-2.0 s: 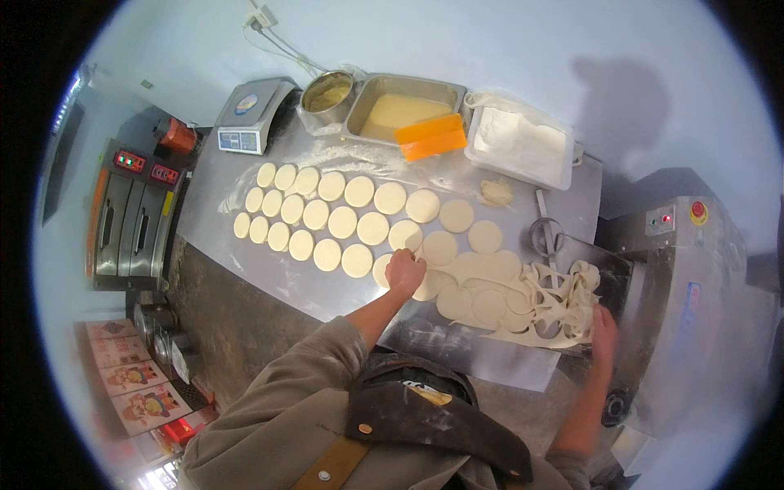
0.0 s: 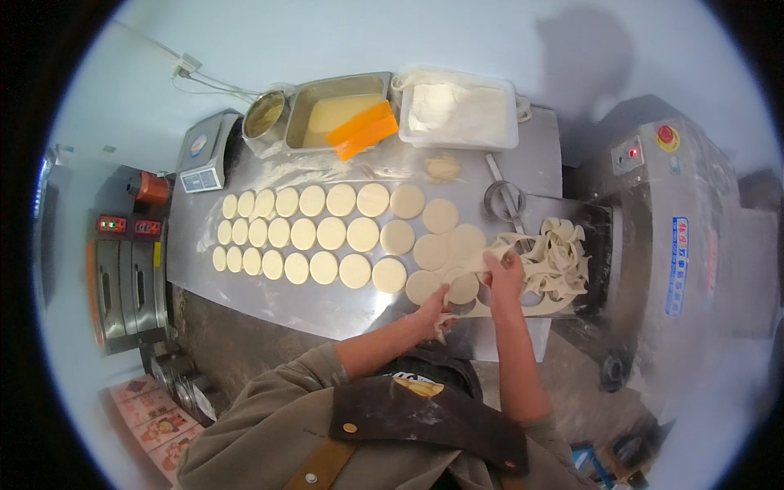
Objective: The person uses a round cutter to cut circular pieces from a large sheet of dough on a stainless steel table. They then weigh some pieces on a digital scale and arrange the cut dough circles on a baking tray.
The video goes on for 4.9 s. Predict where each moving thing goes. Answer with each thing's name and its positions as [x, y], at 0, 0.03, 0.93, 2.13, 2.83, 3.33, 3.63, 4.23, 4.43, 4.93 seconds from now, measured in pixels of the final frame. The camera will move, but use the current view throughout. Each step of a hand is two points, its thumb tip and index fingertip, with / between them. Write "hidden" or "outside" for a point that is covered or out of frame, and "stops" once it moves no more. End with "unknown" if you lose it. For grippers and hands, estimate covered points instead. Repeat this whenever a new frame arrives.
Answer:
dough sheet trimmings: [539, 269] [538, 269] [538, 265] [525, 248] [552, 259] [548, 266] [547, 265] [562, 260] [559, 260] [558, 255]
round dough piece: hidden hidden hidden hidden [494, 239] [495, 240] [470, 222] [441, 209] stops
left hand: [451, 285]/[456, 301] [449, 282]/[460, 301] [430, 268]/[429, 268] [465, 189]/[482, 194] [538, 289]/[547, 277] [478, 241]/[483, 232] [460, 218]/[459, 214] [433, 210]/[425, 205] [426, 220]/[416, 211] [379, 277]/[376, 267]
right hand: [487, 259]/[494, 256] [487, 251]/[493, 248] [476, 272]/[480, 268] [488, 242]/[500, 222] [572, 275]/[588, 269] [503, 306]/[514, 312] [491, 304]/[489, 309] [515, 266]/[520, 247] [508, 261]/[508, 245] [568, 281]/[576, 272]

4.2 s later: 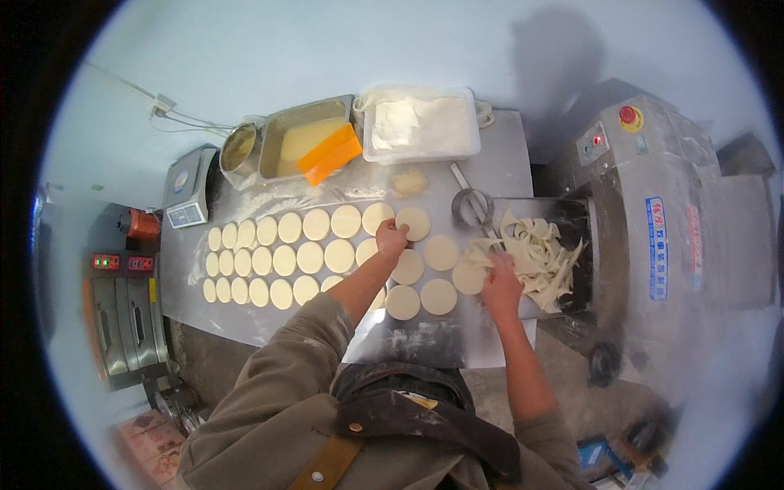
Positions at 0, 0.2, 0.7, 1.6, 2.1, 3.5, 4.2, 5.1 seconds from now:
round dough piece: [230, 235] [230, 235] [230, 235] [230, 235] [230, 235] [194, 244] [194, 228] [198, 230]
left hand: [406, 225]/[399, 221] [400, 236]/[391, 228] [359, 295]/[356, 286] [287, 370]/[289, 365] [244, 366]/[246, 363] [186, 221]/[197, 220] [197, 206]/[214, 207] [204, 217]/[215, 222]
right hand: [491, 271]/[494, 252] [486, 267]/[484, 251] [550, 280]/[558, 269] [386, 302]/[383, 296] [252, 240]/[252, 228] [193, 259]/[192, 232] [193, 238]/[198, 214] [256, 234]/[266, 216]

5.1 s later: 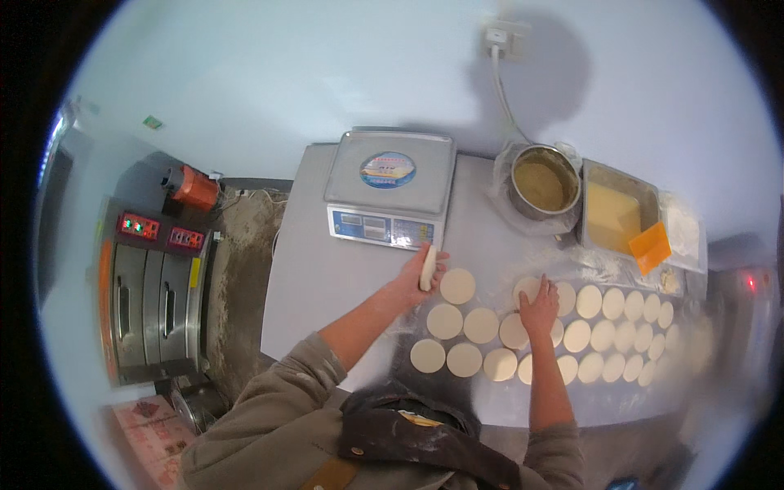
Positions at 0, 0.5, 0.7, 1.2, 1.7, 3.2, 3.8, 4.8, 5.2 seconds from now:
round dough piece: [429, 266] [388, 172] stops
round dough piece: [528, 293] [526, 299] [531, 295] [483, 297] [541, 308] [497, 284] [451, 277] [427, 167] [427, 167]
left hand: [424, 243]/[445, 256] [370, 153]/[364, 147] [355, 163]/[354, 159] [467, 256]/[516, 269] [500, 274]/[541, 289] [454, 254]/[506, 270] [425, 250]/[466, 253] [399, 335]/[401, 332] [412, 340]/[412, 332]
right hand: [521, 293]/[543, 274] [526, 296]/[537, 288] [540, 291]/[546, 285] [494, 325]/[525, 301] [482, 342]/[496, 308] [453, 324]/[483, 281] [452, 315]/[466, 287] [439, 283]/[451, 268] [457, 293]/[475, 267]

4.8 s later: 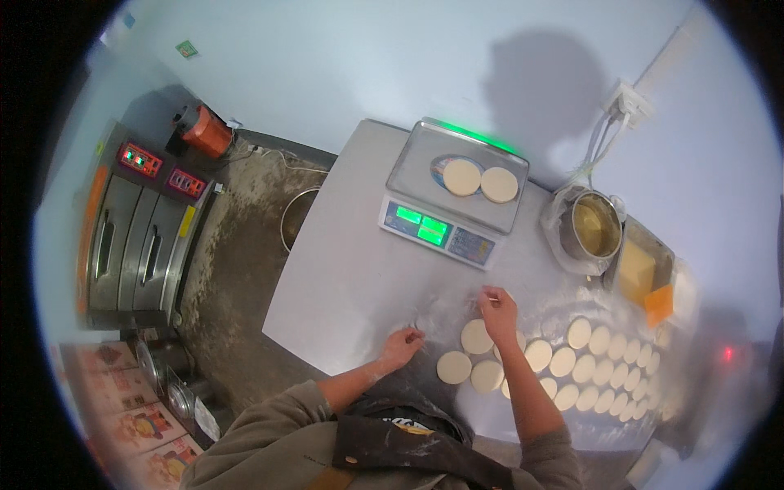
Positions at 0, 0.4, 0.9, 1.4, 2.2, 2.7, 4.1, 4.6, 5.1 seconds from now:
round dough piece: [489, 303] [493, 303] [479, 322] [505, 346] [464, 290] [472, 291] stops
left hand: [421, 340]/[420, 336] [432, 347]/[431, 339] [444, 298]/[469, 303] [475, 296]/[524, 308] [451, 281]/[444, 264] [457, 280]/[466, 262] unknown
right hand: [479, 298]/[490, 285] [487, 309]/[508, 288] [475, 334]/[484, 318] [494, 361]/[519, 325] [476, 440]/[480, 437] [360, 473]/[365, 472] [214, 410]/[214, 403] [232, 430]/[231, 423] outside

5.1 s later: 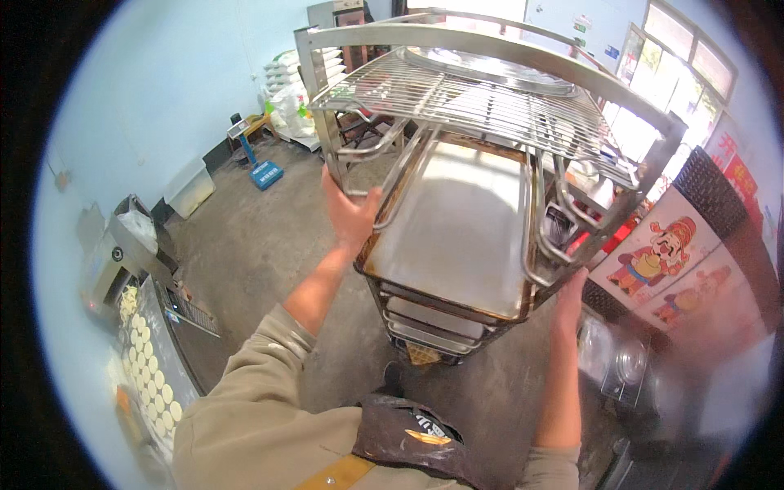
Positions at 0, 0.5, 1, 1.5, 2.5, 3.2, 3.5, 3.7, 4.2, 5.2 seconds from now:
metal baking tray: [456, 227] [493, 237] [500, 238] [451, 464] outside outside outside outside outside outside
wheeled metal tray rack: [466, 196] [495, 197] [518, 175] [518, 202] hidden hidden hidden hidden hidden hidden
left hand: [375, 189]/[330, 162] [406, 212]/[400, 201] [441, 179]/[434, 159] [441, 367]/[445, 385] outside outside outside outside outside outside
right hand: [583, 268]/[574, 256] [537, 303]/[527, 301] [523, 312]/[517, 308] outside outside [263, 476]/[256, 484] [261, 455]/[272, 452] [239, 456]/[252, 454] [199, 470]/[203, 468] [183, 487]/outside

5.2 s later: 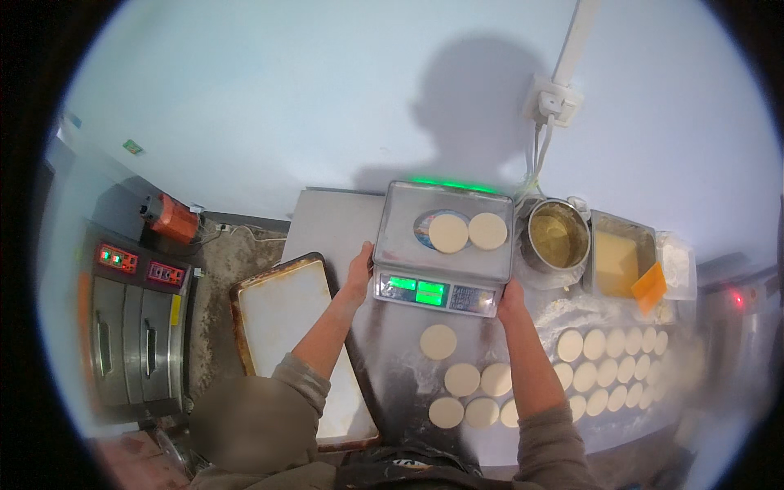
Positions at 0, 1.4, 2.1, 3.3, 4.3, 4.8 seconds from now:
metal baking tray: [300, 343] [322, 342] [312, 351] stops
round dough piece: [439, 342] [439, 342] [428, 346] [419, 426] [349, 417] [356, 418]
left hand: [364, 240]/[382, 246] [269, 361]/[262, 361] [336, 379]/[324, 364] [377, 386]/[434, 378] [346, 405]/[346, 394] [354, 408]/[353, 396]
right hand: [504, 267]/[491, 263] [398, 362]/[410, 351] [434, 342]/[446, 333] [424, 413]/[425, 376] [461, 374]/[470, 347] [465, 366]/[472, 349]

